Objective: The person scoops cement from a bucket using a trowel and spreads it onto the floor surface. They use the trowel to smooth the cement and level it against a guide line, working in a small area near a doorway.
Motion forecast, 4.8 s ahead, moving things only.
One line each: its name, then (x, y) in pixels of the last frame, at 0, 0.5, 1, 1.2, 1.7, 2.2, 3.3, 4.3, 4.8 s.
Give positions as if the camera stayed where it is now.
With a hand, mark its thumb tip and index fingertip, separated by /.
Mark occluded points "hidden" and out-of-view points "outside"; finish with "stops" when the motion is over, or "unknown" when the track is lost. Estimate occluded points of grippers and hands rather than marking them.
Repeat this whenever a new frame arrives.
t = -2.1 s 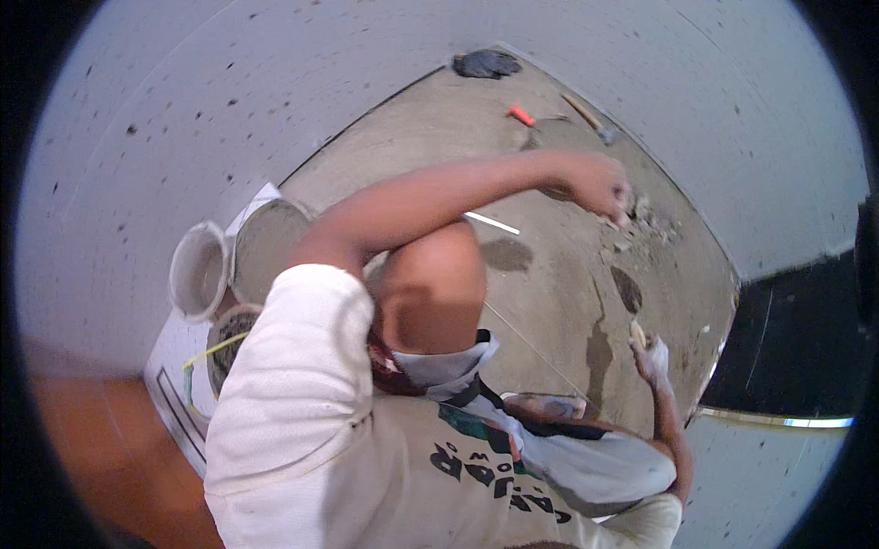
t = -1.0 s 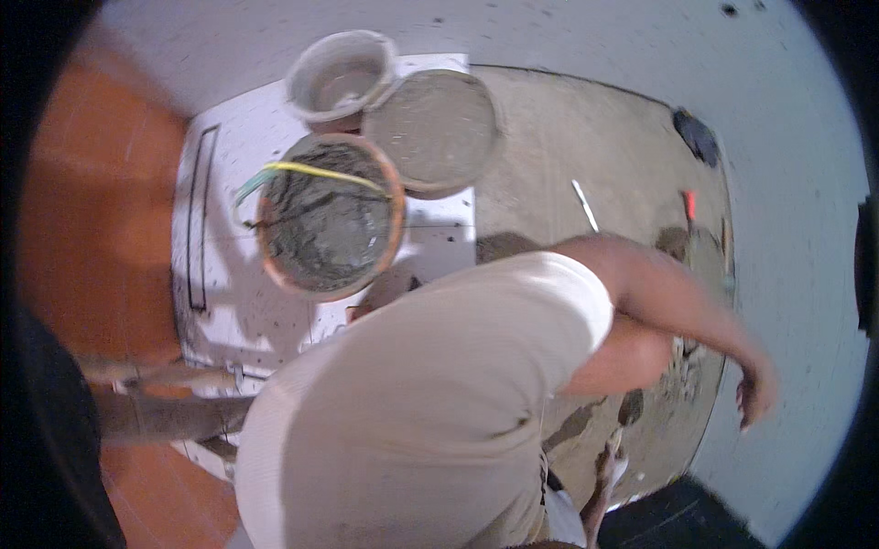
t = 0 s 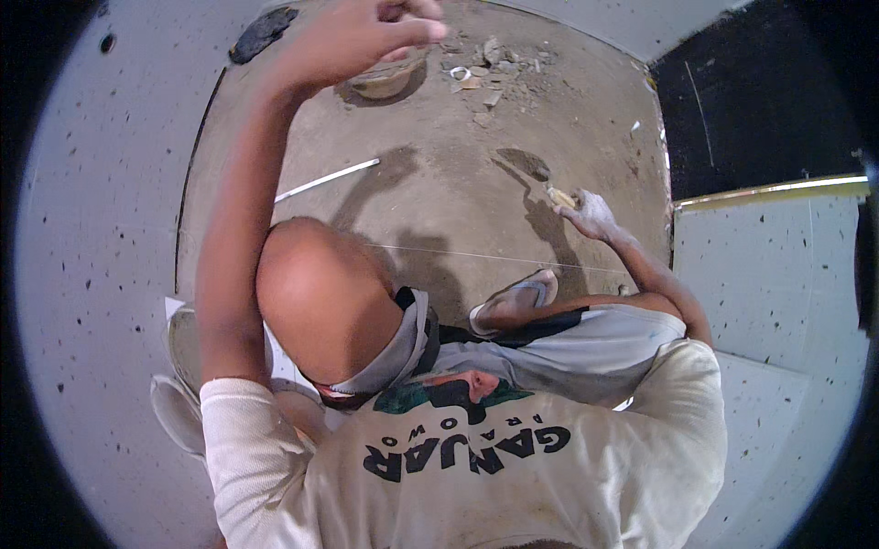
wooden-handled cement trowel: (530, 170) (544, 161) (551, 158) (556, 155) (560, 156) (560, 157) (548, 162) stops
left hand: (445, 29)/(436, 28) (428, 42)/(422, 28) (423, 48)/(418, 33) (420, 49)/(416, 34) (419, 54)/(413, 40) (419, 58)/(414, 49) (416, 69)/(414, 58) stops

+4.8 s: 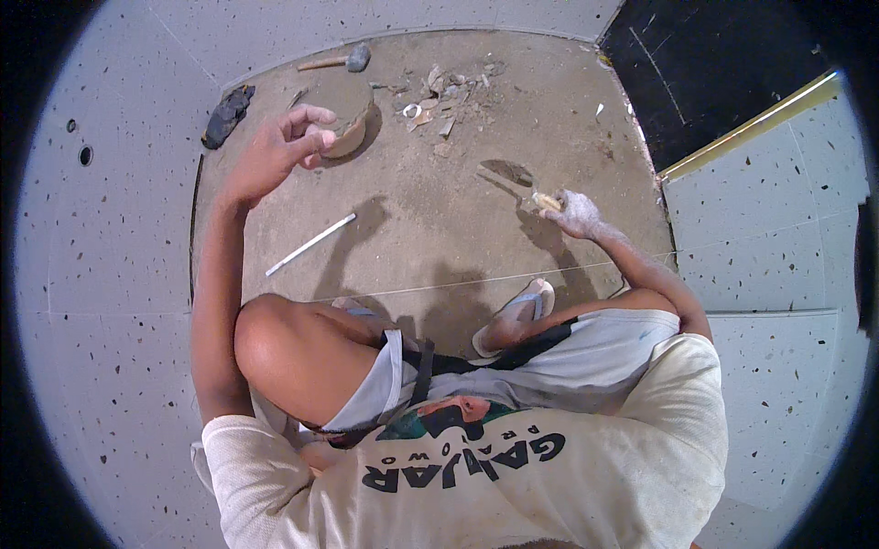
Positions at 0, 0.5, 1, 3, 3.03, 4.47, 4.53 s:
wooden-handled cement trowel: (514, 176) (522, 177) (518, 177) (459, 168) (456, 169) (451, 172) (455, 156)
left hand: (332, 137)/(333, 125) (327, 138)/(328, 126) (323, 136)/(325, 128) (303, 120)/(295, 113) (299, 119)/(290, 112) (278, 126)/(274, 136) (278, 127)/(275, 137)
right hand: (543, 215)/(561, 204) (546, 215)/(561, 208) (541, 216)/(556, 206) (497, 194)/(506, 180) (494, 193)/(503, 178) (486, 202)/(496, 191) (488, 186)/(499, 176)

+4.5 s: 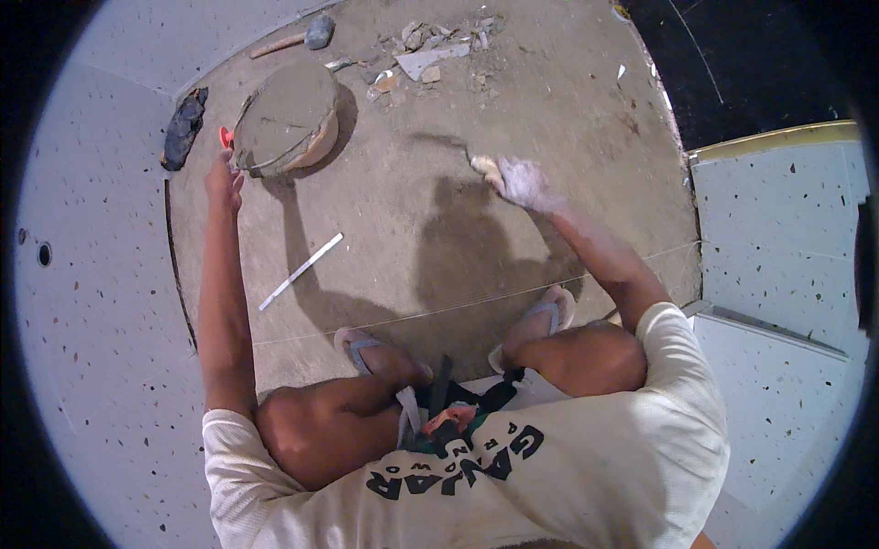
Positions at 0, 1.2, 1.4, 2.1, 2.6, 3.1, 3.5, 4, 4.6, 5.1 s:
wooden-handled cement trowel: (448, 143) (427, 58) (458, 47) (468, 92) (501, 85) (528, 171) (492, 213) (547, 243) (681, 355) (665, 362)
large white triangular tile shard: (431, 59) (443, 39) (458, 17) stops
small white plastic ring: (385, 77) (394, 46) (426, 24) stops
left hand: (228, 149)/(229, 156) (218, 169)/(222, 170) (219, 168)/(224, 167) (212, 154)/(220, 156) (212, 142)/(223, 140) (228, 114)/(233, 119) (228, 116)/(231, 124) (238, 93)/(231, 109) (233, 70)/(237, 86) (237, 84)/(241, 94)
right hand: (491, 177)/(503, 162) (453, 85)/(470, 79) (478, 82)/(495, 82) (494, 133)/(503, 123) (517, 119)/(527, 126) (533, 208)/(537, 208) (501, 275)/(503, 268) (551, 299)/(549, 288) (650, 390)/(645, 391) (630, 395)/(627, 395)

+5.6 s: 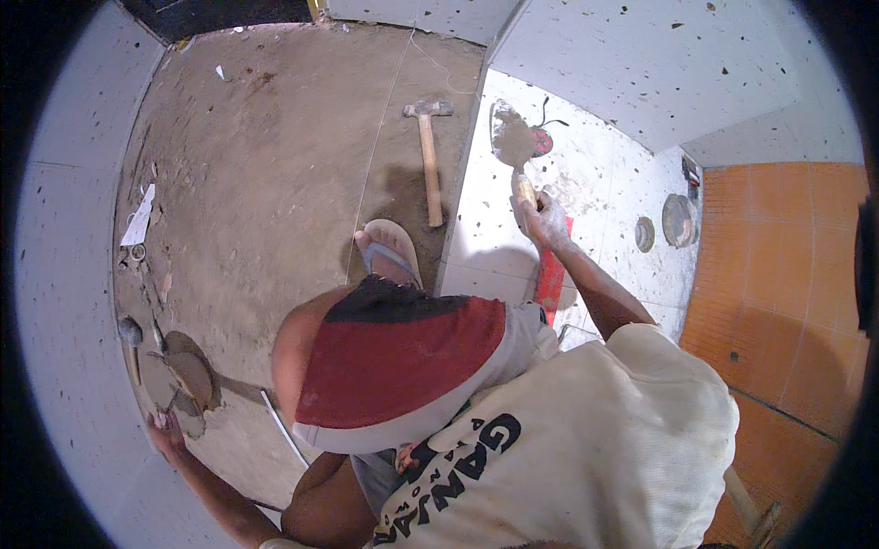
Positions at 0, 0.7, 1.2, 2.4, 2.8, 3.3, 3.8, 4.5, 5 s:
red and black tape measure: (541, 141) (546, 139) (477, 83) (454, 193) (429, 287) (430, 312) (440, 317) (438, 315) (433, 315)
left hand: (146, 414)/(154, 412) (162, 426)/(164, 417) (142, 266)/(140, 267) (442, 35)/(439, 38) (486, 58)/(485, 58) (480, 47)/(483, 44) (480, 41)/(486, 36) (485, 46)/(488, 39) (489, 54)/(488, 48)
right hand: (522, 200)/(528, 202) (546, 157)/(558, 134) (474, 77)/(469, 79) (459, 203)/(452, 208) (448, 311)/(444, 314) (417, 346)/(427, 339) (417, 347)/(428, 341) (421, 354)/(427, 353) (435, 337)/(437, 341)

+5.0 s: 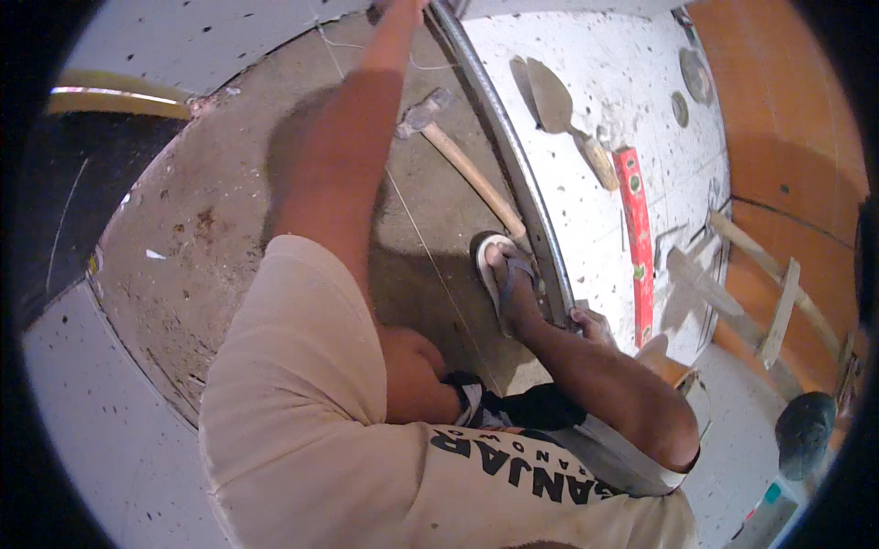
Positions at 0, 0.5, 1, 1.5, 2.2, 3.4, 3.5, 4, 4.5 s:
red and black tape measure: (574, 320) (576, 316) (569, 306) (565, 306) (569, 309) (570, 307) (570, 308) (590, 300) (606, 276)
left hand: outside outside outside outside outside (418, 3)/(412, 1) (427, 8)/(421, 7) (453, 15)/(454, 21) (428, 34)/(424, 41)
right hand: (571, 320)/(569, 317) (577, 306)/(576, 317) (560, 325)/(566, 297) (560, 298)/(562, 301) (567, 296)/(565, 302) (567, 296)/(564, 297) (569, 298)/(563, 301) (597, 280)/(593, 281) (610, 268)/(608, 262)

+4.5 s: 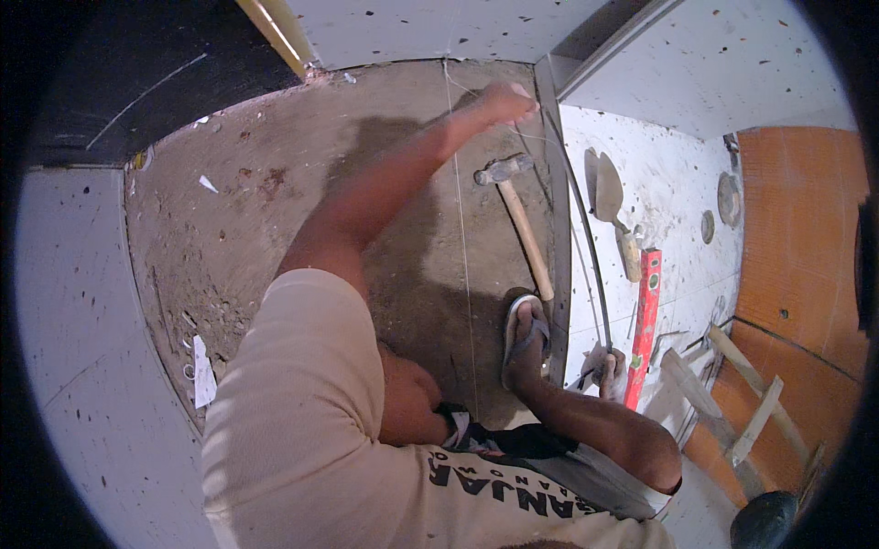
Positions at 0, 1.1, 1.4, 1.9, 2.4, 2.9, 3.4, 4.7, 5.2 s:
pale orange cement bucket with wire handle: hidden hidden hidden hidden hidden (310, 525) (318, 498) (349, 413) (374, 193)
red and black tape measure: (604, 364) (600, 234) hidden hidden hidden hidden hidden hidden hidden
left hand: (537, 108)/(530, 113) (249, 130)/(238, 131) unknown
right hand: (610, 356)/(609, 352) (588, 233)/(591, 224) (541, 196)/(541, 184) (543, 196)/(542, 190) (539, 202)/(542, 198) (535, 198)/(537, 189) (514, 178)/(513, 167) (357, 309)/(348, 328) (440, 100)/(419, 116)

